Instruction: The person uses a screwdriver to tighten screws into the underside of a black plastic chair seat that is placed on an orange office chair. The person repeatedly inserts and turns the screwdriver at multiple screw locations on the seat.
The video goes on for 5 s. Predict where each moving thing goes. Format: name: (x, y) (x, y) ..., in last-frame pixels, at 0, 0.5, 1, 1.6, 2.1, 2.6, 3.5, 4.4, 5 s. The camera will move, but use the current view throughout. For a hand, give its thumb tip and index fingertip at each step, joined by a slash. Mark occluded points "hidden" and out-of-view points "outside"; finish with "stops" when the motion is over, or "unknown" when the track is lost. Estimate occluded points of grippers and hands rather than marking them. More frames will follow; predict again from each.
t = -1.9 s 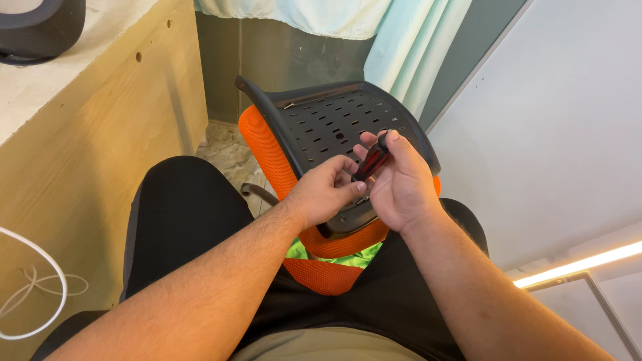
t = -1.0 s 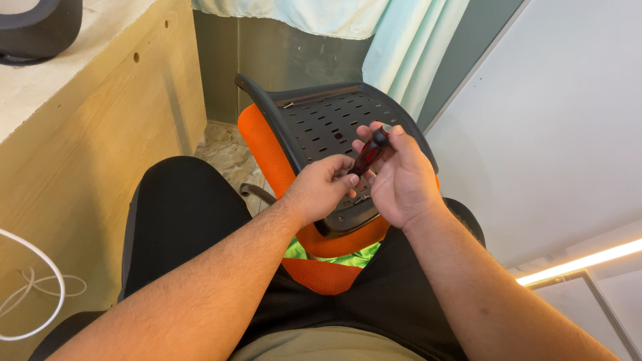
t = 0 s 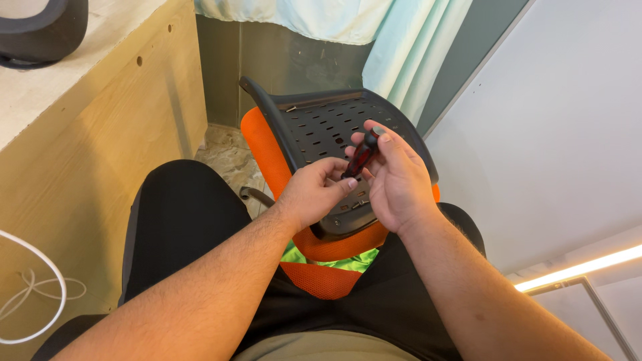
red and black screwdriver: (361, 157) (365, 157) (376, 166) (375, 167) (370, 162) (365, 162) (361, 168) stops
left hand: (356, 182)/(356, 169) (359, 188)/(354, 169) (364, 194)/(363, 179) (361, 192)/(360, 174) (360, 187)/(359, 174) (361, 191)/(353, 174) (360, 190)/(355, 175) (356, 194)/(352, 178) (354, 184)/(356, 175)
right hand: (387, 136)/(370, 126) (394, 139)/(379, 123) (402, 139)/(393, 138) (405, 140)/(387, 139) (399, 142)/(381, 131) (388, 146)/(380, 137) (369, 147)/(369, 128) (365, 148)/(370, 138) (366, 140)/(369, 119)

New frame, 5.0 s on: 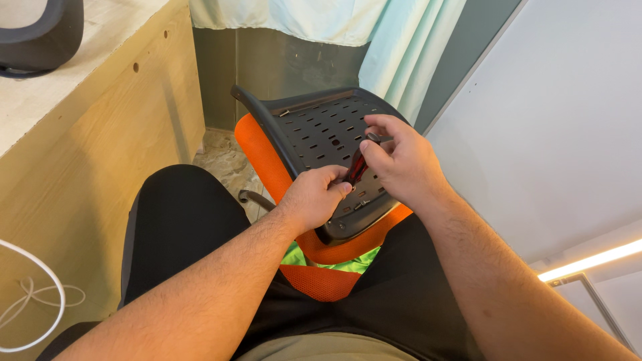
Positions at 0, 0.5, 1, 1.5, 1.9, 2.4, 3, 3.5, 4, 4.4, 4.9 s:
red and black screwdriver: (357, 167) (355, 167) (354, 167) (352, 169) (352, 169) (373, 170) (431, 193) (410, 196) (384, 190) (337, 193) (322, 201)
black perforated plastic chair seat: (336, 144) (336, 144) (336, 144) (336, 144) (336, 144) (336, 144) (350, 141) (350, 138) (346, 143) (348, 153) (337, 148)
orange office chair: (319, 193) (319, 193) (319, 193) (319, 193) (319, 193) (319, 193) (330, 188) (331, 186) (327, 191) (329, 200) (321, 199)
left hand: (353, 185)/(354, 175) (350, 184)/(354, 178) (350, 182)/(352, 176) (350, 183)/(353, 178) (349, 185)/(351, 176) (355, 179)/(352, 169) (407, 196)/(402, 169) (396, 202)/(391, 199) (353, 166)/(356, 165) (302, 165)/(293, 145) (300, 177)/(290, 149)
right hand: (363, 141)/(366, 119) (366, 150)/(359, 130) (366, 151)/(361, 132) (358, 152)/(354, 131) (358, 148)/(366, 128) (386, 154)/(385, 137) (445, 180)/(457, 169) (405, 199)/(408, 190) (376, 195)/(380, 180) (325, 201)/(319, 180) (310, 209)/(305, 188)

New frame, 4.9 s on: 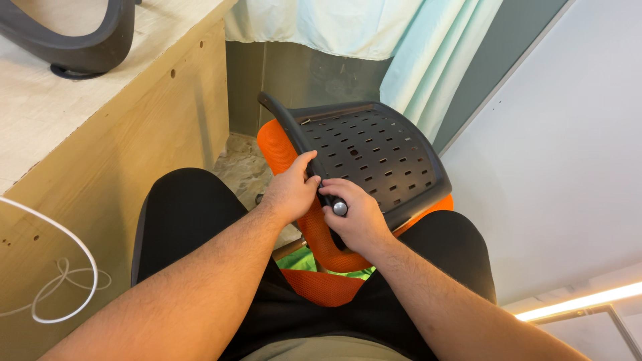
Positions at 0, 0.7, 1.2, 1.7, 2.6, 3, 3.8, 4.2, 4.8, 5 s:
red and black screwdriver: (337, 204) (390, 208) (385, 204) (335, 189) (380, 187) (381, 188) (390, 192) stops
black perforated plastic chair seat: (355, 155) (353, 146) (353, 148) (344, 148) (332, 147) (328, 154) (326, 159) (326, 163) stops
orange office chair: (336, 203) (338, 194) (338, 195) (326, 196) (328, 199) (322, 200) (318, 204) stops
left hand: (318, 180)/(311, 153) (377, 206)/(378, 188) (366, 190)/(352, 162) (303, 172)/(289, 144) (327, 189)/(323, 185) (330, 213)/(334, 211) (317, 227)/(310, 213) (303, 222)/(303, 203) (324, 212)/(316, 213) (341, 224)/(336, 223)
right hand: (325, 210)/(322, 191) (391, 210)/(388, 194) (380, 207)/(373, 185) (325, 199)/(319, 176) (375, 191)/(373, 177) (373, 195)/(373, 180) (379, 200)/(380, 184) stops

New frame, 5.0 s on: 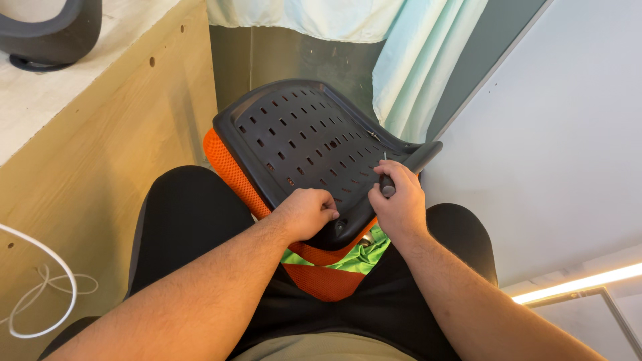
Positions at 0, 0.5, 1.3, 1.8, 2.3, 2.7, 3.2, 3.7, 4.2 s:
red and black screwdriver: (386, 183) (384, 183) (380, 186) (361, 180) (347, 168) stops
left hand: (336, 215)/(331, 215) (330, 218)/(325, 217) (313, 218)/(310, 209) (312, 220)/(312, 213) (316, 220)/(312, 217) (317, 221)/(316, 220) (331, 225)/(321, 217) (329, 222)/(330, 222) (332, 220)/(325, 223)
right hand: (376, 187)/(378, 170) (373, 187)/(379, 170) (371, 192)/(374, 176) (364, 174)/(383, 145) (352, 158)/(363, 129) (350, 157)/(361, 128) (336, 158)/(344, 123) (351, 159)/(365, 121) (348, 162)/(351, 123)

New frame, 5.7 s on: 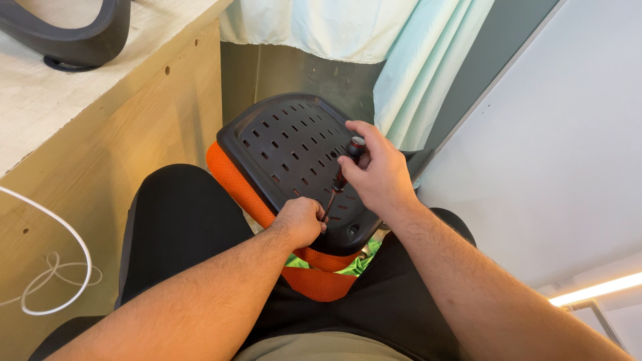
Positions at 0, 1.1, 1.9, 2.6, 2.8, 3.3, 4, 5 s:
left hand: (327, 227)/(324, 225) (322, 228)/(325, 225) (328, 231)/(319, 224) (325, 230)/(316, 222) (323, 227)/(321, 224) (319, 229)/(321, 223) (327, 231)/(314, 226) (349, 237)/(325, 232)
right hand: (347, 165)/(353, 133) (346, 163)/(346, 140) (349, 155)/(343, 127) (344, 160)/(337, 131) (341, 164)/(339, 134) (347, 159)/(340, 129) (348, 158)/(340, 128) (354, 157)/(348, 135)

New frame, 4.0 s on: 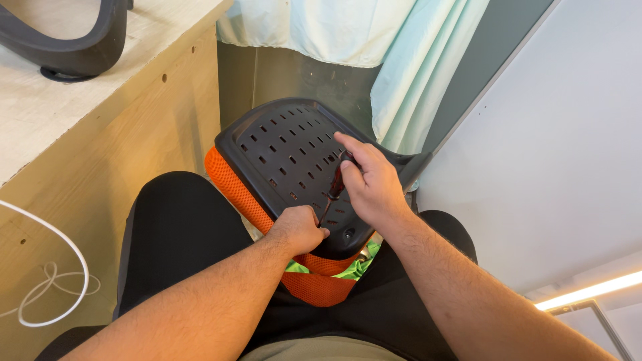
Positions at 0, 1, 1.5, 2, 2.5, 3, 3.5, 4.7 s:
left hand: (325, 234)/(313, 230) (347, 240)/(323, 235) (338, 236)/(322, 229) (325, 235)/(313, 230) (317, 235)/(302, 201) (326, 240)/(330, 236) (330, 235)/(324, 230) (315, 233)/(324, 231)
right hand: (344, 162)/(336, 132) (350, 161)/(345, 139) (336, 172)/(335, 147) (338, 163)/(332, 135) (348, 163)/(340, 139) (343, 172)/(341, 147) (345, 164)/(337, 137) (342, 153)/(339, 131)

